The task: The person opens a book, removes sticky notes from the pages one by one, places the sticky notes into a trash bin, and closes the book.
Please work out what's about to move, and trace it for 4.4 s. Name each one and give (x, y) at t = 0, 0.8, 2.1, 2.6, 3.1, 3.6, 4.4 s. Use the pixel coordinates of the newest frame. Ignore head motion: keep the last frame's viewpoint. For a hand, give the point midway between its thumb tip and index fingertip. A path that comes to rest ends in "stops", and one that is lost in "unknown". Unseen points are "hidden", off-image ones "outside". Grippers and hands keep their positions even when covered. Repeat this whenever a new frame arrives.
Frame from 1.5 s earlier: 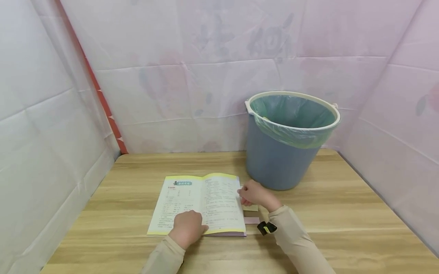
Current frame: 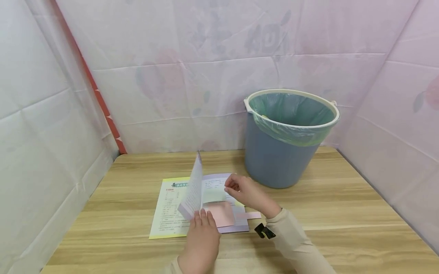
pale green square sticky note: (214, 196) (211, 196) (216, 185) (219, 180) (224, 171) (230, 159) (294, 111)
left hand: (221, 229) (215, 235) (217, 239) stops
right hand: (232, 192) (225, 201) (231, 186) (235, 183) (240, 174) (246, 160) (317, 111)

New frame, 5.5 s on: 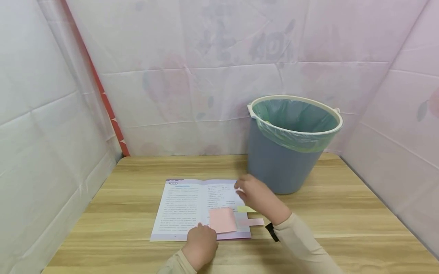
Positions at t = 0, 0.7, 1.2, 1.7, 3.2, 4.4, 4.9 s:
pink square sticky note: (223, 220) (223, 220) (223, 220) (217, 219) (222, 206) (232, 191) (236, 161)
right hand: (244, 193) (238, 211) (240, 211) (228, 228) (236, 207) (248, 193) (258, 165)

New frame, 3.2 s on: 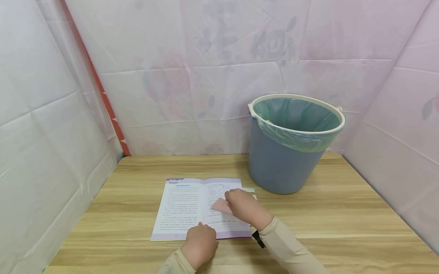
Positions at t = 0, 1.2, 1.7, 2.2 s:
pink square sticky note: (222, 206) (232, 191) (237, 161) (293, 117)
right hand: (236, 207) (248, 193) (259, 165) (316, 129)

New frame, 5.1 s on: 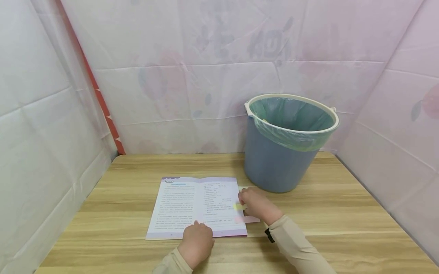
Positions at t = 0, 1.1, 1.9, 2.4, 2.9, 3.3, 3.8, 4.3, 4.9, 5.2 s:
yellow sticky tab: (239, 206) (238, 202) (242, 195) (254, 161) (299, 113) hidden hidden hidden hidden hidden
right hand: (255, 209) (253, 203) (260, 199) (268, 164) (317, 117) (303, 127) (261, 183) (258, 222) (255, 221) (254, 221)

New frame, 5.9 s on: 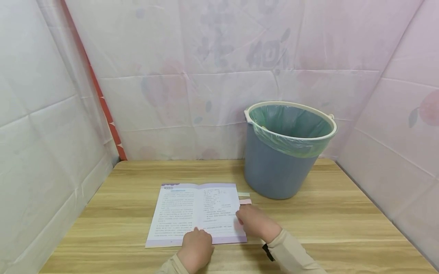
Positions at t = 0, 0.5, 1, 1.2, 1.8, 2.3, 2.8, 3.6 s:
pink sticky tab: (240, 225) (240, 226) (240, 227) (240, 227) (240, 227) (242, 226) (241, 219) (288, 119)
right hand: (253, 228) (253, 228) (252, 230) (253, 230) (253, 232) (252, 228) (254, 220) (296, 123)

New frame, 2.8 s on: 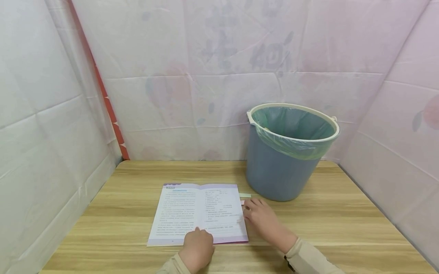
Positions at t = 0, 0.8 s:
pink sticky tab: (242, 220) (292, 120)
right hand: (255, 221) (299, 124)

